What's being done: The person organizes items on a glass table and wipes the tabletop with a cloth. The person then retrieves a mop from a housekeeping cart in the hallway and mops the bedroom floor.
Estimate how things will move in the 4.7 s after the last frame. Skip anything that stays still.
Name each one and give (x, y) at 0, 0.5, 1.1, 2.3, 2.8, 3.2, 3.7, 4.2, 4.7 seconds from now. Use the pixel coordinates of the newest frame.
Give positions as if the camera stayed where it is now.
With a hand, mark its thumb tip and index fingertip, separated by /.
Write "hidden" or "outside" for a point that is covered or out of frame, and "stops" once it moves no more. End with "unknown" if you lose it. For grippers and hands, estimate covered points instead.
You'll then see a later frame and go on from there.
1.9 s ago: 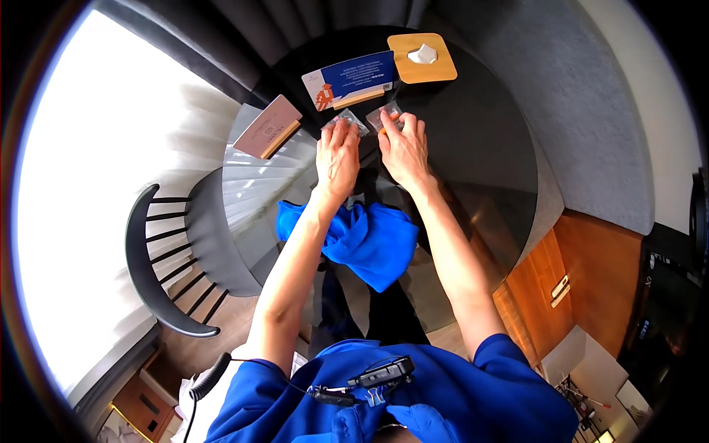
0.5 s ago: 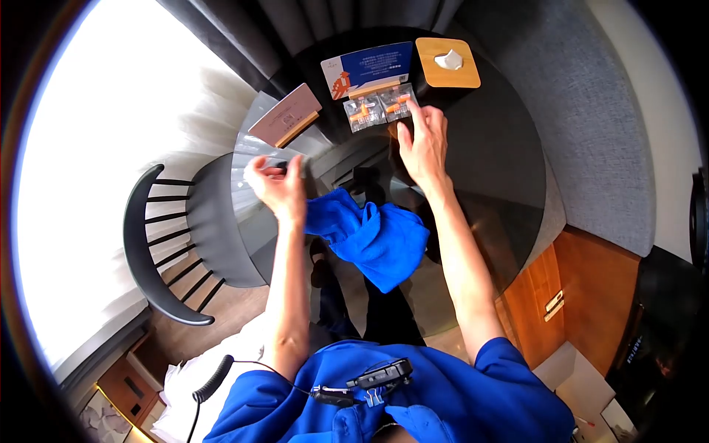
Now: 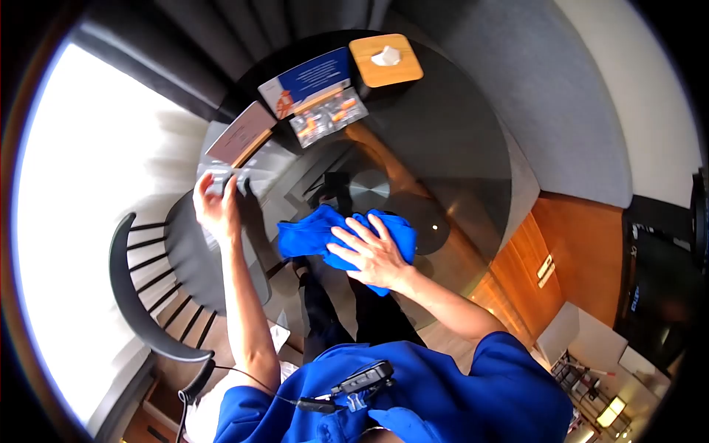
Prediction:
blue cleaning cloth: (349, 244) (476, 117) (371, 261) (495, 209) (474, 281) (307, 341) (271, 386) (268, 381) (377, 377)
left hand: (231, 180)/(208, 175) (235, 306)/(232, 303) (264, 315)/(261, 301) (297, 329)/(273, 316) (303, 334)/(291, 327) (276, 338)/(278, 319) (253, 353)/(254, 341) (268, 356)/(268, 347) (288, 340)/(291, 335)
right hand: (352, 269)/(336, 245) (465, 117)/(474, 101) (357, 257)/(375, 239) (483, 199)/(496, 182) (463, 278)/(481, 266) (298, 357)/(305, 344) (266, 377)/(265, 357) (261, 373)/(257, 356) (383, 368)/(393, 360)

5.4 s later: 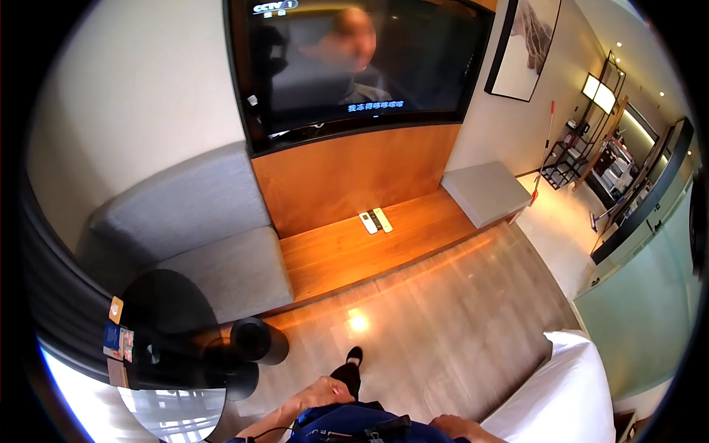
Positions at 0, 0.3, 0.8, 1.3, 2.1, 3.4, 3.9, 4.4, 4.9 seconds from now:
blue cleaning cloth: hidden hidden hidden hidden (590, 197) (598, 207) (601, 201) (604, 195) (609, 192)
red sponge mop: (545, 155) (545, 155) (545, 155) (545, 155) (545, 155) (547, 145) (578, 152) (603, 151) (612, 153)
left hand: (344, 398)/(346, 396) (405, 339)/(406, 339) (500, 283)/(493, 290) (541, 228)/(537, 231) (570, 194)/(570, 196) (549, 130)/(545, 129) (584, 151)/(583, 151) (607, 150)/(606, 150) (615, 152)/(613, 153)
right hand: (429, 435)/(425, 430) (455, 355)/(455, 357) (505, 263)/(501, 266) (536, 230)/(532, 232) (594, 195)/(594, 196) (599, 206)/(600, 209) (596, 201)/(596, 205) (606, 195)/(605, 197) (609, 191)/(611, 194)

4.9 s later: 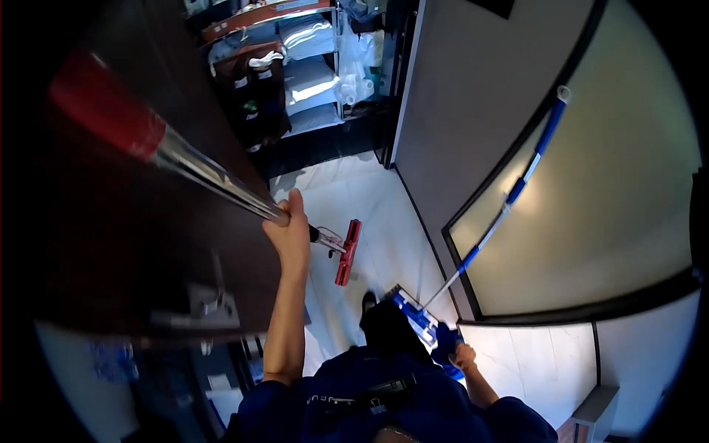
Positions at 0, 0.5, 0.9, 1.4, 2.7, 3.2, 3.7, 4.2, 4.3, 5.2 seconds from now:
blue cleaning cloth: (445, 346) (424, 213) (402, 162) (402, 129) (289, 47) hidden hidden hidden hidden hidden
red sponge mop: (288, 221) (322, 60) (355, 51) (387, 42) hidden hidden hidden hidden hidden hidden
blue flat mop: (493, 227) (493, 227) (493, 227) (493, 227) (493, 227) (493, 227) (493, 227) (509, 219) (505, 223) (524, 405)
left hand: (295, 193)/(295, 222) (324, 57)/(323, 69) (361, 51)/(357, 59) (388, 42)/(385, 46) (289, 49)/(274, 52) (256, 57)/(254, 55) (371, 71)/(377, 73) (510, 180)/(522, 183) (525, 193)/(534, 194) (542, 438)/(537, 434)
right hand: (448, 357)/(456, 346) (429, 215)/(437, 213) (406, 165)/(415, 167) (396, 129)/(403, 132) (345, 73)/(346, 73) (344, 110)/(345, 109) (354, 182)/(360, 182) (380, 272)/(390, 286) (388, 276)/(400, 296) outside

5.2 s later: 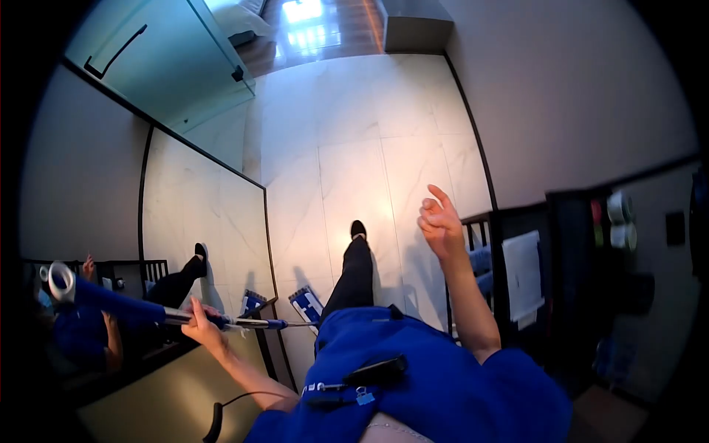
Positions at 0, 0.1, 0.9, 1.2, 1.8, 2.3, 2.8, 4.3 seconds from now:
blue flat mop: (222, 321) (206, 253) outside outside outside outside outside (103, 63)
left hand: (191, 295)/(201, 307) (179, 236)/(188, 252) outside outside outside outside outside (105, 50)/(107, 48)
right hand: (433, 219)/(432, 187) (434, 181)/(434, 160) (399, 29)/(401, 32) outside outside (222, 9)/(223, 8) (179, 31)/(180, 28) (120, 83)/(123, 83)

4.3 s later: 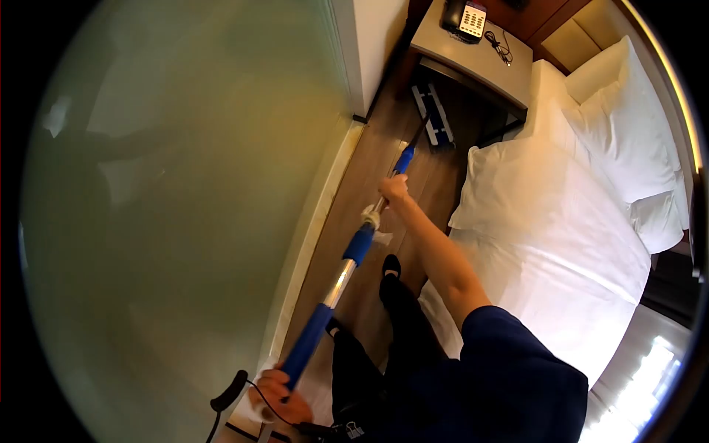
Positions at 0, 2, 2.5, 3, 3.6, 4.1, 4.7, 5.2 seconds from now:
blue flat mop: (371, 221) hidden (292, 409) (288, 388) (290, 385) (282, 378) (295, 367) (301, 354)

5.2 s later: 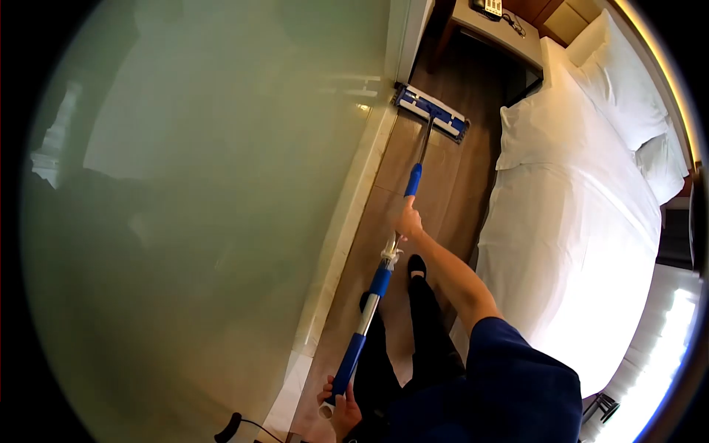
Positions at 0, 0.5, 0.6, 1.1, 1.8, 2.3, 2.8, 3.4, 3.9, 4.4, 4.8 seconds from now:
blue flat mop: (391, 253) (399, 235) (402, 236) (397, 248) (315, 408) (289, 420) outside outside outside outside outside
left hand: (334, 392)/(324, 392) (353, 403)/(337, 404) (353, 405)/(332, 403) (352, 408)/(338, 403) outside outside outside outside outside outside outside
right hand: (394, 222)/(414, 198) (397, 210)/(416, 184) (399, 206)/(417, 185) (401, 211)/(414, 188) (323, 368)/(337, 359) (298, 391)/(308, 386) (287, 419)/(294, 414) outside outside outside outside

